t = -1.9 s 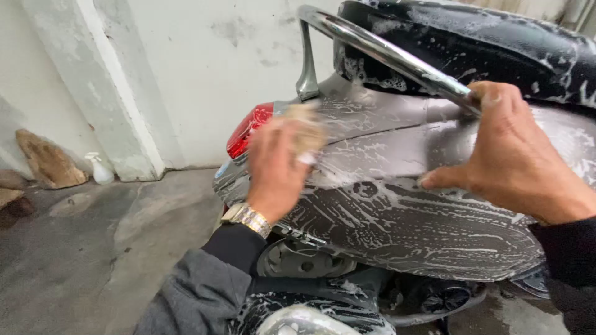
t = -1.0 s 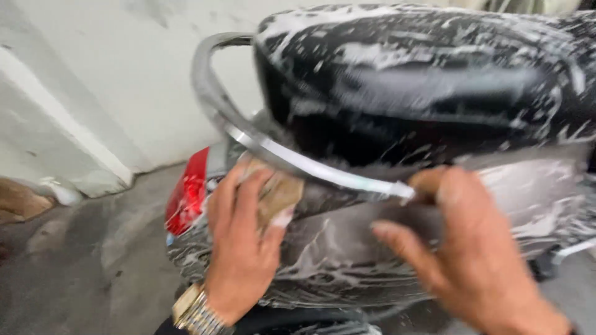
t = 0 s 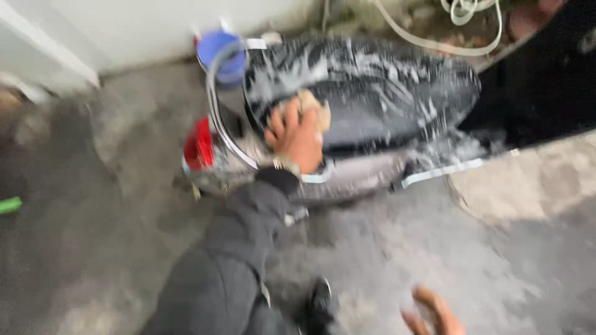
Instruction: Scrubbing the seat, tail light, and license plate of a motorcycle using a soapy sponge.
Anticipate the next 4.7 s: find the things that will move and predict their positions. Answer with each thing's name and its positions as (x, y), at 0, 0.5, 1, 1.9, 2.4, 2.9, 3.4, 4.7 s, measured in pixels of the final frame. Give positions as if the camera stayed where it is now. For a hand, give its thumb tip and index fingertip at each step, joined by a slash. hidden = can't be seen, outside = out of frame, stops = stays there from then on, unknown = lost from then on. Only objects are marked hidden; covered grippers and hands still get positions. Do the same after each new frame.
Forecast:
tan soapy sponge: (309, 112) (300, 107) (353, 98) (327, 50) (369, 39) (436, 81) (438, 107) (458, 75)
left hand: (318, 138)/(317, 109) (296, 124)/(291, 78) (287, 121)/(273, 86) (336, 104)/(277, 63) (336, 108)/(278, 61) (340, 107)/(286, 59) (403, 127)/(408, 81) (398, 131)/(412, 82)
right hand: (402, 309)/(418, 280) (291, 149)/(302, 88) (335, 116)/(355, 87) (320, 70)/(319, 40) (353, 45)/(356, 35) (420, 89)/(437, 75) (430, 108)/(446, 97) (442, 83)/(467, 61)

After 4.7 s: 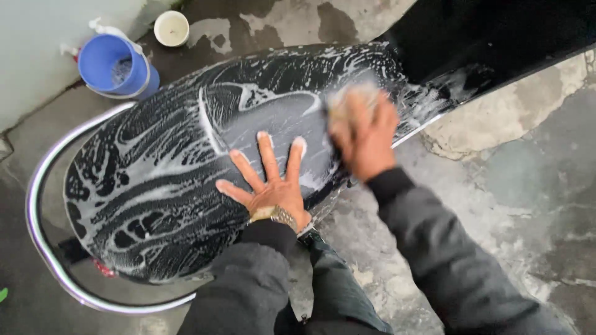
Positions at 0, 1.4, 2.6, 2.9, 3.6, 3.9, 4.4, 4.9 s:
tan soapy sponge: (354, 105) (171, 215) (99, 223) (74, 233) (99, 247) (103, 319) (71, 280) (82, 280)
left hand: (291, 220)/(295, 140) (171, 249)/(125, 222) (120, 220)/(81, 212) (108, 220)/(52, 225) (138, 235)/(72, 244) (138, 300)/(81, 305) (95, 268)/(42, 271) (111, 263)/(47, 279)
right hand: (338, 117)/(359, 86) (190, 240)/(156, 196) (225, 268)/(182, 172) (221, 270)/(179, 170) (228, 260)/(182, 171) (224, 261)/(178, 171) (218, 270)/(173, 172) (217, 271)/(175, 175)

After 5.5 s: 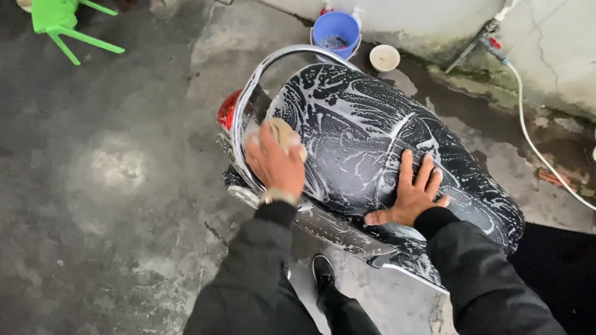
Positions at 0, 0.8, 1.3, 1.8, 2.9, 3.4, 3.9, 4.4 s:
tan soapy sponge: (279, 138) (292, 117) (347, 154) (335, 100) (402, 105) (473, 170) (499, 199) (467, 184)
left hand: (299, 157)/(274, 129) (310, 134)/(292, 107) (342, 159)/(329, 112) (371, 182)/(308, 132) (375, 177)/(316, 123) (376, 174)/(321, 125) (399, 188)/(353, 135) (413, 192)/(362, 134)
right hand: (364, 224)/(410, 152) (361, 223)/(411, 150) (329, 203)/(338, 142) (322, 115)/(328, 76) (383, 108)/(399, 92) (450, 160)/(471, 155) (478, 203)/(501, 194) (461, 185)/(479, 171)

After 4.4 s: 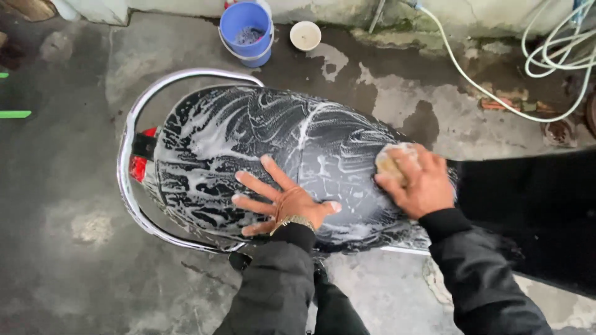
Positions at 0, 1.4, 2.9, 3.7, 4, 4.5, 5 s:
tan soapy sponge: (395, 164) (214, 93) (443, 200) (433, 183) (409, 162) (402, 166) (408, 225)
left hand: (333, 200)/(260, 158) (272, 197)/(249, 168) (349, 196)/(262, 159) (338, 192)/(262, 156) (337, 195)/(264, 158) (334, 188)/(262, 155) (346, 194)/(263, 161)
right hand: (390, 167)/(402, 146) (197, 131)/(199, 104) (425, 198)/(446, 190) (418, 186)/(441, 169) (397, 169)/(412, 149) (381, 174)/(397, 156) (400, 231)/(428, 225)

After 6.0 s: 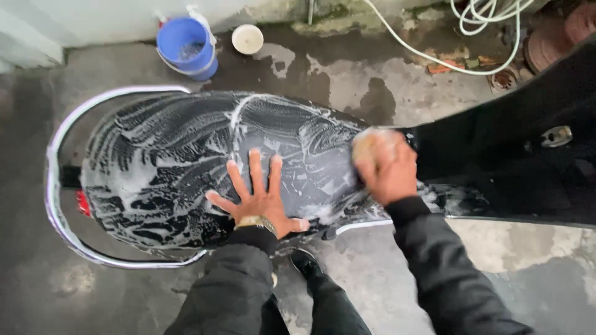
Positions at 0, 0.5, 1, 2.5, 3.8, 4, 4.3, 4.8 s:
tan soapy sponge: (372, 149) (326, 137) (306, 102) (307, 109) (393, 193) (403, 184) (396, 144) (343, 169)
left hand: (302, 229)/(272, 159) (292, 233)/(279, 156) (270, 224)/(279, 154) (272, 204)/(281, 155) (286, 233)/(278, 156) (288, 237)/(277, 156) (289, 235)/(276, 155) (285, 230)/(276, 154)
right hand: (362, 159)/(375, 140) (324, 152)/(330, 128) (290, 120)/(301, 95) (294, 120)/(302, 99) (381, 186)/(402, 185) (395, 178)/(411, 179) (382, 144)/(400, 137) (338, 182)/(343, 164)

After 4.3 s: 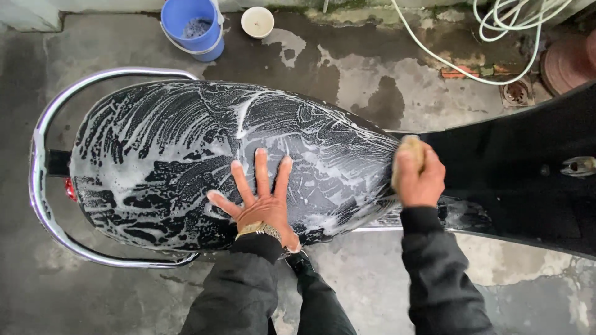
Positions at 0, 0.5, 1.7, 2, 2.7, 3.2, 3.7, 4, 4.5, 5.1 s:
tan soapy sponge: (410, 156) (354, 180) (394, 150) (369, 129) (273, 121) (190, 84) (59, 199) (175, 107) (394, 161) (327, 216)
left hand: (290, 245)/(284, 159) (286, 239)/(284, 157) (287, 240)/(285, 161) (275, 241)/(285, 167) (276, 210)/(286, 163) (285, 203)/(285, 174) (290, 201)/(292, 172) (282, 205)/(292, 175) (272, 217)/(286, 164) (233, 222)/(180, 184)
right hand: (395, 156)/(414, 150) (347, 193)/(355, 175) (378, 154)/(391, 147) (347, 137)/(362, 125) (267, 126)/(271, 111) (167, 110)/(151, 91) (60, 203)/(72, 194) (172, 125)/(165, 110) (383, 164)/(390, 152) (315, 213)/(327, 197)

